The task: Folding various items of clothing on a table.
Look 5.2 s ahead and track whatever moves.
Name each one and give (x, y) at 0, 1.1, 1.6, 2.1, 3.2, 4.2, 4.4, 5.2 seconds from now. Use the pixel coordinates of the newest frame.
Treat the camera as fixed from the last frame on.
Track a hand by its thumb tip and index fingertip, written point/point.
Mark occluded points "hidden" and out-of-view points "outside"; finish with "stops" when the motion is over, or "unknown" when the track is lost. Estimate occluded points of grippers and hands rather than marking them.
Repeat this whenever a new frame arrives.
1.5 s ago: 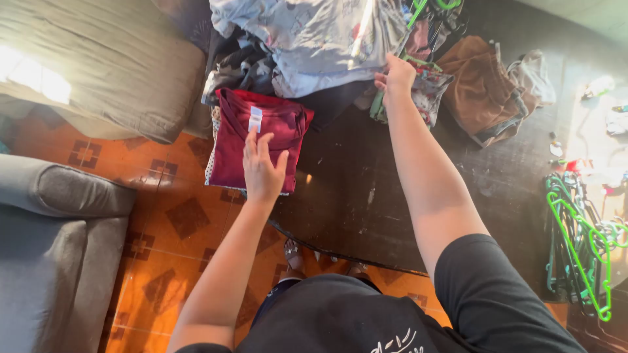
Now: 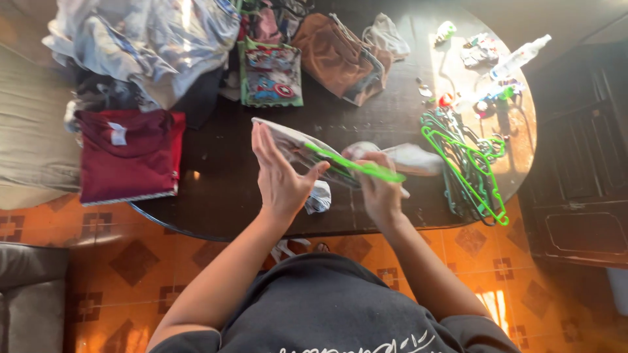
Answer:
gray cartoon-print pants: (339, 167) (382, 190) (392, 192) (380, 193) (316, 178) (269, 172) (267, 163) (283, 167)
green plastic hanger: (355, 165) (481, 171) (448, 154) (457, 157) (467, 157) stops
left hand: (328, 162)/(263, 126) (372, 197)/(361, 181) (376, 169)/(367, 167) (359, 179)/(352, 183) (291, 157)/(289, 156) (236, 159)/(241, 163) (216, 140)/(234, 143) (277, 176)/(280, 167)
right hand: (356, 164)/(355, 159) (534, 153)/(502, 161) (481, 146)/(470, 153) (473, 161)/(480, 170) (338, 156)/(328, 157) (316, 131)/(300, 137) (316, 126)/(295, 132) (269, 182)/(266, 173)

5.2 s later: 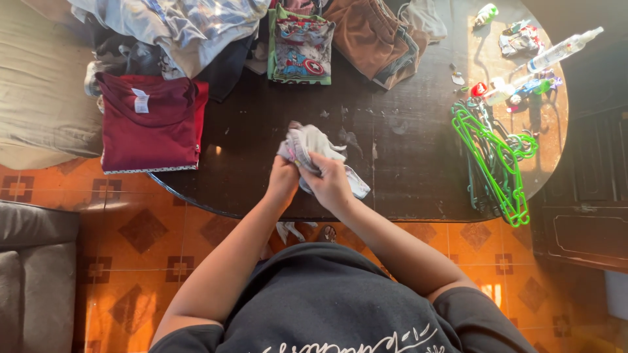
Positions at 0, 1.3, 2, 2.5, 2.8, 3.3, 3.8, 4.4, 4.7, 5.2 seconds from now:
gray cartoon-print pants: (312, 152) (294, 167) (296, 170) (309, 160) (320, 159) (304, 164) (289, 171) (285, 180) (279, 175) (322, 162)
left hand: (303, 160)/(308, 152) (292, 155)/(301, 152) (235, 164)/(218, 153) (274, 138)/(281, 139) (299, 165)/(313, 163) (333, 166)/(322, 137) (312, 153)/(309, 147) (278, 138)/(282, 136) (286, 146)/(302, 147) (293, 157)/(304, 151)
right hand: (299, 167)/(296, 158) (291, 215)/(279, 199) (358, 165)/(351, 156) (363, 164)/(359, 157) (352, 142)/(349, 137) (325, 182)/(313, 172) (312, 202)/(299, 198) (317, 206)/(302, 209) (309, 210)/(306, 222) (379, 126)/(368, 129)

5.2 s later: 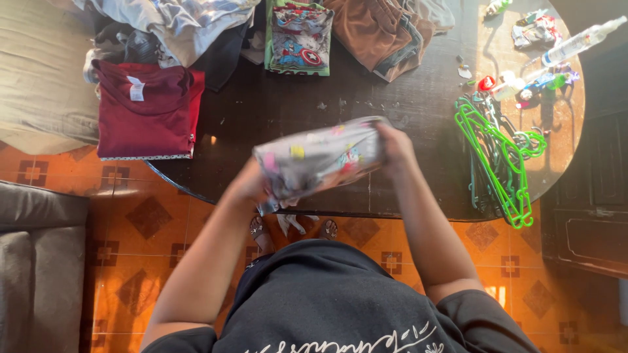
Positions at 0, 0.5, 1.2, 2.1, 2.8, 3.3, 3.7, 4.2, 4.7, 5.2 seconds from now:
gray cartoon-print pants: (319, 159) (310, 150) (288, 150) (319, 124) (357, 107) (361, 105) (349, 121) (291, 143) (335, 169) (372, 153)
left hand: (287, 153)/(299, 148) (253, 131)/(251, 127) (224, 124)/(225, 117) (282, 128)/(292, 105) (291, 74)/(304, 66) (259, 42)/(261, 51) (252, 46)/(250, 61) (229, 77)/(261, 80) (339, 137)/(345, 142) (384, 152)/(394, 137)
right hand: (379, 123)/(369, 127) (367, 131)/(360, 110) (356, 162)/(362, 160) (452, 93)/(457, 94) (508, 91)/(479, 77) (488, 126)/(514, 94) (462, 130)/(452, 120) (330, 223)/(314, 206) (351, 141)/(345, 141) (352, 169)/(351, 146)

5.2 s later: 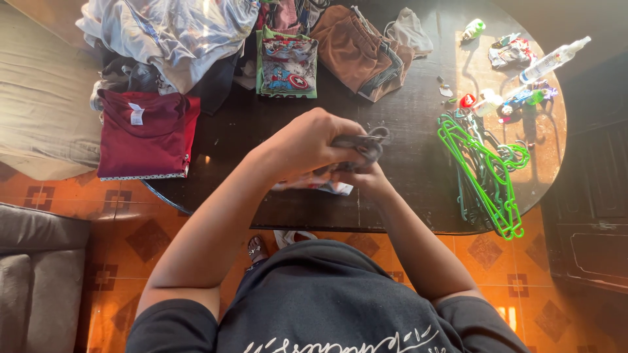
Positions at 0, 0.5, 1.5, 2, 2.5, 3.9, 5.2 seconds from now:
gray cartoon-print pants: (351, 159) (330, 165) (307, 178) (309, 180) (313, 183) (302, 184) (306, 182)
left hand: (357, 155)/(366, 140) (352, 130)/(359, 109) (249, 167)/(240, 154) (349, 191)/(349, 194) (357, 170)/(349, 180) (336, 199)/(345, 191) (321, 196)/(320, 197)
right hand: (336, 177)/(335, 156) (336, 217)/(329, 202) (384, 165)/(394, 154) (377, 185)/(380, 188) (362, 192)/(368, 184) (397, 179)/(401, 182) (395, 193)/(401, 190)

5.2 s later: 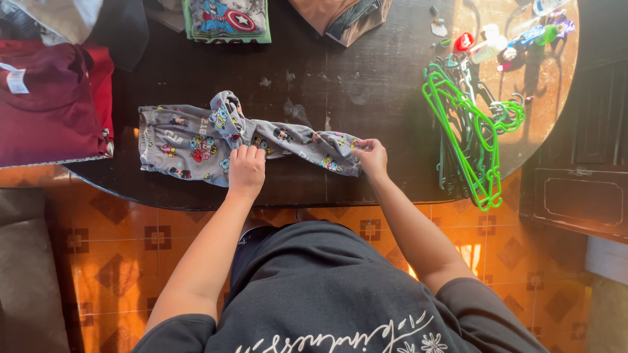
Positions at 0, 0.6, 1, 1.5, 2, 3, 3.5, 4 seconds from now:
gray cartoon-print pants: (245, 139) (249, 147) (254, 151) (241, 152) (238, 149) (246, 150) stops
left hand: (261, 158)/(260, 158) (268, 179)/(262, 169) (240, 134)/(233, 127) (285, 156)/(276, 149) (260, 136)/(261, 143) (275, 162)/(268, 157) (302, 153)/(308, 160) (307, 168)/(314, 164)
right hand: (354, 149)/(361, 145) (366, 141)/(373, 136) (353, 152)/(367, 136) (291, 145)/(286, 142) (311, 138)/(312, 134) (372, 143)/(377, 140) (319, 170)/(319, 166) (325, 152)/(318, 153)

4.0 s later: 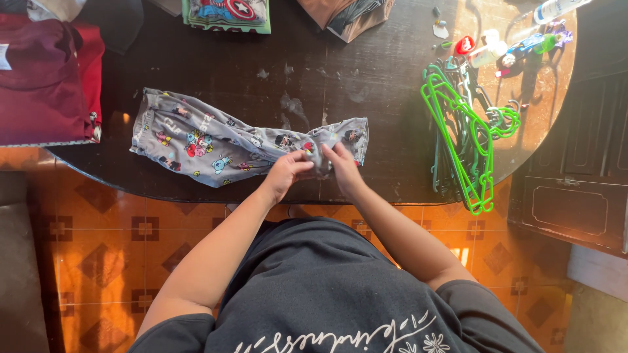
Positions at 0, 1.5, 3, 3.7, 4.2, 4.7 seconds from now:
gray cartoon-print pants: (245, 143) (262, 145) (269, 152) stops
left hand: (307, 162)/(315, 158) (229, 143)/(233, 124) (184, 123)/(171, 115) (181, 123)/(171, 123) (176, 125)/(168, 125) (171, 124)/(166, 126)
right hand: (326, 146)/(319, 147) (395, 144)/(393, 133) (392, 150)/(391, 153) (400, 142)/(400, 146) (382, 151)/(390, 147) (387, 155)/(391, 151)

